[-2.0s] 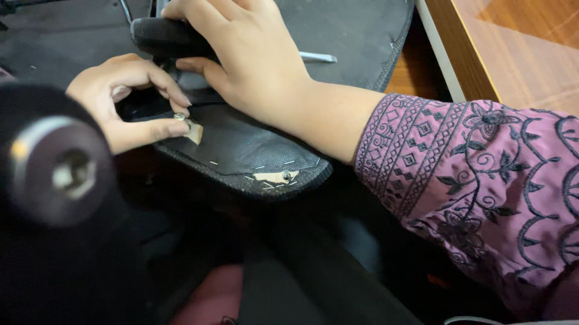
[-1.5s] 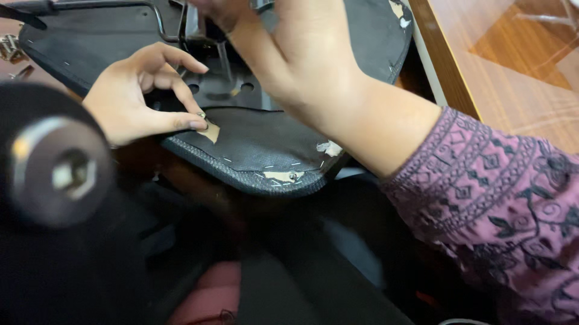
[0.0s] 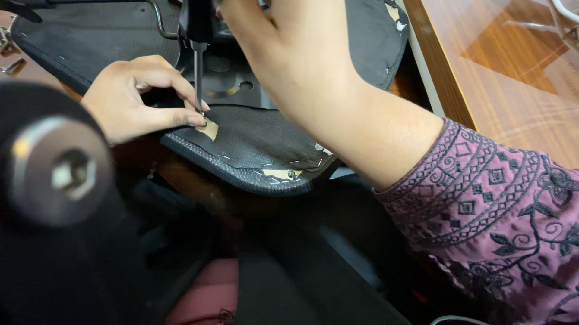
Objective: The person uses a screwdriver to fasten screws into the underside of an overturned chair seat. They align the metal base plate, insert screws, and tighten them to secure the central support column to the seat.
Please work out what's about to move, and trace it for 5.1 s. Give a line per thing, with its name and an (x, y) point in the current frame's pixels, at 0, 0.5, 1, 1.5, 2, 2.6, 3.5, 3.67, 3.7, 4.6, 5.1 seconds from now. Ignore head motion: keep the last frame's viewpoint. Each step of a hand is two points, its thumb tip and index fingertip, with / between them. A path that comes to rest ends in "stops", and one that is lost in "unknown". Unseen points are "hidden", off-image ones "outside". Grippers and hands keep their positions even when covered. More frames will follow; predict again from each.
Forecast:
black-handled screwdriver: (199, 27) (188, 14) (179, 3) outside outside outside outside outside outside outside outside
small silver screw: (202, 116) (200, 118) (200, 113) (198, 115) (199, 115) (194, 109) (193, 107) (195, 108) (195, 108) (196, 111) (206, 116)
left hand: (197, 123)/(198, 108) (195, 113)/(198, 105) (194, 111)/(201, 100) (197, 115)/(193, 107) (201, 113)/(193, 101) (198, 103)/(186, 106) (196, 99)/(185, 101) (197, 99)/(186, 103) (197, 99)/(186, 103) (199, 98)/(204, 100) (210, 114)/(210, 106)

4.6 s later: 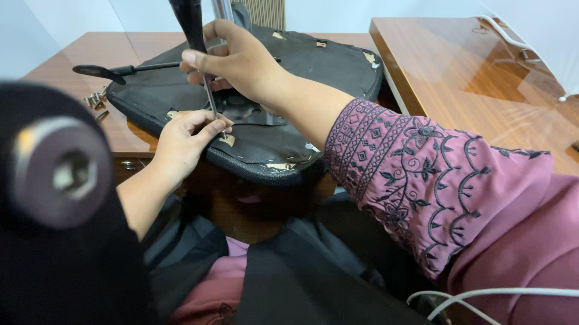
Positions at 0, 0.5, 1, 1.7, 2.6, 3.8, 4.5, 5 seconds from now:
black-handled screwdriver: (198, 47) (208, 37) (252, 41) stops
left hand: (224, 123)/(227, 126) (230, 132)/(231, 128) (229, 131)/(227, 112) (224, 130)/(222, 127) (221, 129)/(216, 120) (215, 130)/(218, 121) (223, 131)/(219, 122) (227, 129)/(218, 128)
right hand: (186, 55)/(194, 47) (198, 43)/(197, 37) (244, 48)/(244, 46) (245, 45)/(246, 42) (246, 45)/(249, 43) (247, 47)/(248, 38) (247, 47)/(248, 44) (247, 47)/(248, 44)

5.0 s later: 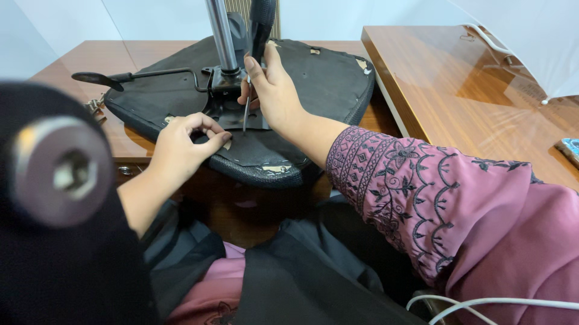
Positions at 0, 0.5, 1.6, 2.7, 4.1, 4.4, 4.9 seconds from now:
black-handled screwdriver: (256, 54) (255, 54) (220, 106) (234, 105) (228, 106) stops
left hand: (229, 136)/(219, 134) (226, 136)/(218, 135) (214, 121)/(217, 103) (212, 121)/(217, 105) (210, 123)/(215, 107) (210, 124)/(214, 110) (209, 123)/(216, 105)
right hand: (248, 58)/(249, 54) (247, 59)/(249, 53) (244, 108)/(241, 106) (213, 141)/(226, 126) (211, 138)/(225, 133) (215, 134)/(213, 121) (212, 135)/(220, 130)

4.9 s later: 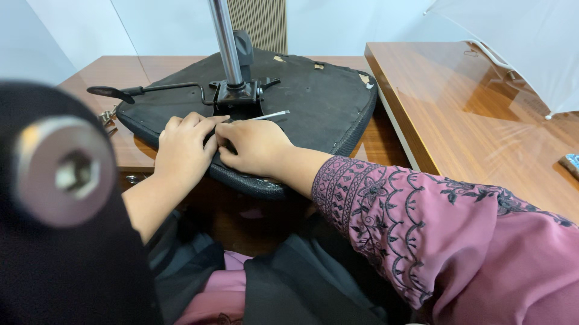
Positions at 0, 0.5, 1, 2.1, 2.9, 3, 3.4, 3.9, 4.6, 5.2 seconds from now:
right hand: (219, 150)/(227, 145) (219, 149)/(232, 143) (217, 149)/(232, 146) (222, 146)/(221, 133) (222, 150)/(235, 145) (221, 152)/(234, 148) (225, 150)/(230, 145) (227, 149)/(229, 142) (224, 151)/(233, 147) (222, 149)/(227, 137)

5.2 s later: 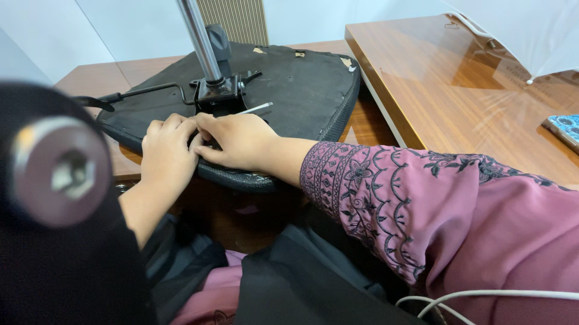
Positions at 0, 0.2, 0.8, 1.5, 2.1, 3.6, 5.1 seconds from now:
right hand: (203, 150)/(207, 137) (208, 150)/(209, 142) (207, 153)/(218, 145) (210, 151)/(208, 139) (208, 151)/(199, 131) (209, 153)/(220, 149) (208, 154)/(205, 136)

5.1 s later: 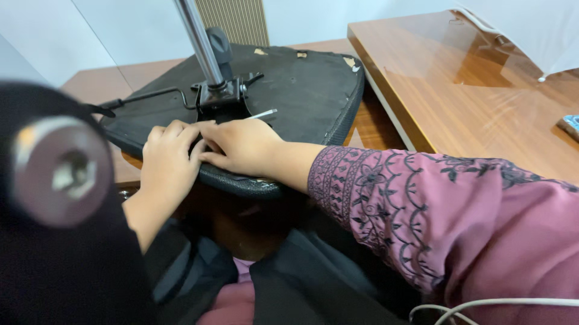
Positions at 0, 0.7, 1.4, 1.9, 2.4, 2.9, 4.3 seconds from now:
left hand: (203, 142)/(210, 123) (203, 150)/(199, 123) (201, 151)/(200, 124) (200, 152)/(201, 126) stops
right hand: (208, 157)/(205, 138) (213, 157)/(228, 149) (209, 158)/(228, 151) (212, 155)/(216, 148) (213, 158)/(228, 152) (215, 158)/(220, 150) (215, 159)/(223, 148)

